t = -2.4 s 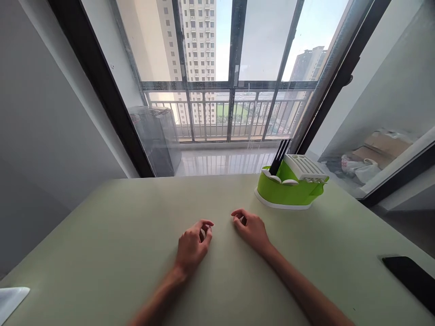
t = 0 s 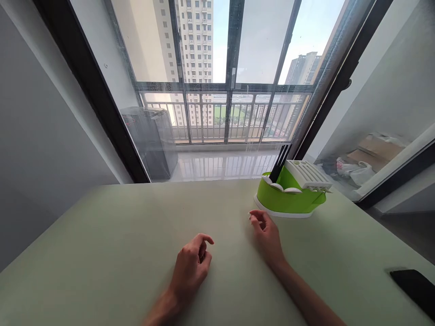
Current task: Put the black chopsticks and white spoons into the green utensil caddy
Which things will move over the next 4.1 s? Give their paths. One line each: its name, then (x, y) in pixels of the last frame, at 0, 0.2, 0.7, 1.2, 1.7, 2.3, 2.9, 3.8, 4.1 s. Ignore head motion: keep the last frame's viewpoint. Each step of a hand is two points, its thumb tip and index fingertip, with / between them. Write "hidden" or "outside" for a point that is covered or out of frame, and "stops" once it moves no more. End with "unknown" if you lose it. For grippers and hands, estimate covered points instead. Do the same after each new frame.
green utensil caddy: (292, 192) (292, 192) (292, 192) (292, 193) (263, 199) (233, 206) (229, 206) stops
bunch of black chopsticks: (280, 163) (280, 163) (280, 163) (280, 165) (248, 171) (216, 179) (211, 179) stops
bunch of white spoons: (279, 187) (279, 187) (279, 187) (278, 187) (240, 194) (203, 202) (199, 203) stops
left hand: (205, 254)/(212, 248) (205, 254)/(212, 248) (206, 254)/(213, 248) (206, 255)/(213, 249) (205, 256)/(214, 249) (205, 257)/(215, 251) (203, 251)/(206, 239) (203, 248)/(201, 220) (205, 251)/(203, 224)
right hand: (253, 216)/(251, 216) (291, 210)/(287, 213) (315, 204)/(328, 206) (316, 204)/(324, 198) (283, 207)/(292, 193) (250, 226)/(263, 196) (246, 229)/(255, 201) (248, 230)/(253, 201) (250, 230)/(252, 201)

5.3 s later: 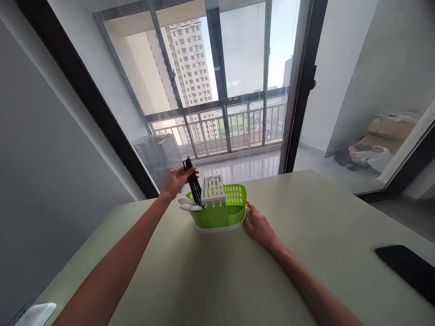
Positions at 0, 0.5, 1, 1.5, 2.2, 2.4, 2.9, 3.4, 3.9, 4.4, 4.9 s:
bunch of black chopsticks: (194, 182) (139, 218) (112, 300) (112, 305) stops
bunch of white spoons: (188, 205) (188, 205) (188, 205) (188, 205) (188, 205) (196, 208) (199, 208) (190, 204) (145, 212) (140, 282) (144, 277)
left hand: (196, 167)/(195, 169) (134, 191)/(135, 194) (139, 257)/(136, 262) (140, 268)/(130, 263) (196, 221)/(193, 195) (206, 220)/(202, 200) (208, 213)/(208, 209) (197, 205)/(193, 205) (146, 200)/(143, 216) (159, 256)/(143, 266) (163, 246)/(151, 254)
right hand: (247, 219)/(244, 201) (248, 220)/(245, 203) (249, 221)/(247, 206) (249, 221)/(246, 208) (249, 221)/(245, 206) (249, 221)/(245, 206) (248, 220)/(244, 206) (248, 220)/(243, 206) (250, 221)/(246, 208) stops

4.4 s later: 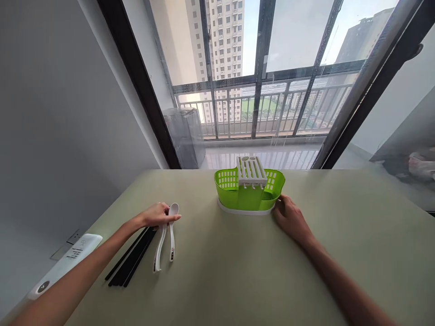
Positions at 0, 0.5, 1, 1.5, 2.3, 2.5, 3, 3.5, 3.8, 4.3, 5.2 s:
green utensil caddy: (249, 187) (249, 187) (249, 187) (225, 177) (180, 177) stops
left hand: (183, 218)/(167, 223) (187, 210)/(174, 215) (252, 183)/(244, 159) (226, 172)/(227, 157) (222, 200)/(224, 187) (256, 217)/(265, 217) (257, 217)/(267, 225) stops
right hand: (276, 207)/(274, 195) (276, 208)/(274, 195) (276, 205)/(273, 192) (278, 207)/(275, 192) (268, 212)/(261, 203) (249, 230)/(240, 228) (248, 236)/(237, 236) (249, 236)/(238, 237) (249, 236)/(239, 238) (249, 236)/(238, 238) (250, 237)/(241, 241)

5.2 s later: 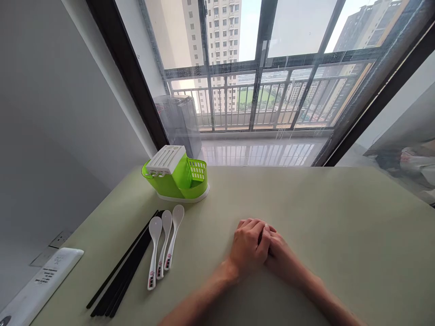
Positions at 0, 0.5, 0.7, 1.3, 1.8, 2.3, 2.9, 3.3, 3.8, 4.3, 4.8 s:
bunch of black chopsticks: (126, 266) (126, 266) (126, 266) (126, 266) (126, 266) (126, 266) (124, 264) (115, 256) (161, 258) (235, 257) (241, 291)
left hand: (267, 228)/(278, 236) (267, 227)/(279, 234) (266, 227)/(278, 234) (266, 227)/(278, 234) (266, 227)/(277, 234) (142, 243)/(128, 228) (128, 269)/(122, 264) (115, 265)/(115, 258) (169, 266)/(171, 266) (230, 268)/(229, 257) (215, 248)/(203, 241)
right hand: (258, 245)/(248, 249) (258, 243)/(246, 247) (257, 244)/(245, 246) (257, 244)/(245, 247) (256, 245)/(246, 248) (253, 243)/(242, 245) (253, 243)/(242, 245) (254, 242)/(243, 246) (254, 241)/(243, 237) (251, 247)/(238, 228) (252, 247)/(239, 233)

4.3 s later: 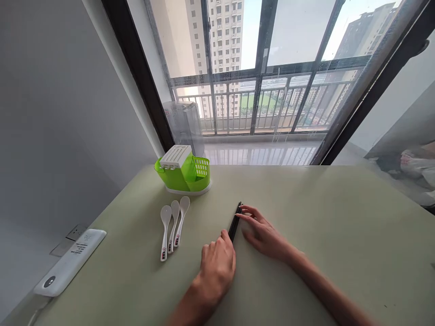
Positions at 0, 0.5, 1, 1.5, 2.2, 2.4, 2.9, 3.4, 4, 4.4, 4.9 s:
bunch of black chopsticks: (232, 234) (235, 249) stops
bunch of white spoons: (173, 225) (173, 225) (173, 225) (183, 215) (221, 214) (239, 216) (266, 214) (269, 215) (271, 229) (269, 234) (266, 245)
left hand: (229, 247)/(228, 240) (216, 231)/(206, 226) (170, 222)/(160, 233) (190, 216)/(175, 221) (219, 217)/(216, 227) (237, 219)/(233, 233) (263, 224)/(259, 224) unknown
right hand: (247, 231)/(235, 215) (248, 231)/(237, 219) (248, 227)/(241, 214) (250, 222)/(244, 212) (250, 216)/(247, 208) (254, 211)/(248, 207) (269, 199)/(258, 201) (263, 205)/(259, 203) (267, 211)/(264, 216) (264, 213)/(265, 220) (262, 213)/(262, 220)

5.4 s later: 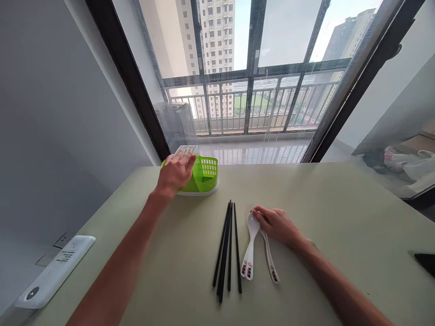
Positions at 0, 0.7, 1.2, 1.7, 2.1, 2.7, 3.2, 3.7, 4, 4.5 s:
green utensil caddy: (192, 173) (252, 177) (251, 176) (250, 175) (250, 175) (247, 179) stops
pair of black chopsticks: hidden hidden hidden (211, 244) (211, 244) (201, 220) (207, 212) (210, 210) (216, 205) (249, 142)
left hand: (194, 157)/(192, 153) (260, 166)/(258, 157) (230, 223)/(219, 226) (216, 226)/(214, 227) (222, 227)/(214, 226) (204, 221)/(207, 223) (211, 212)/(218, 213) (214, 223)/(220, 227) (217, 226)/(222, 230) (217, 225)/(221, 232)
right hand: (254, 213)/(254, 219) (266, 200)/(263, 208) (269, 200)/(269, 211) (269, 201)/(271, 187) (271, 200)/(271, 190) (284, 209)/(294, 193) (223, 222)/(219, 203) (205, 193)/(211, 203) (215, 176)/(221, 191) (266, 103)/(264, 120)

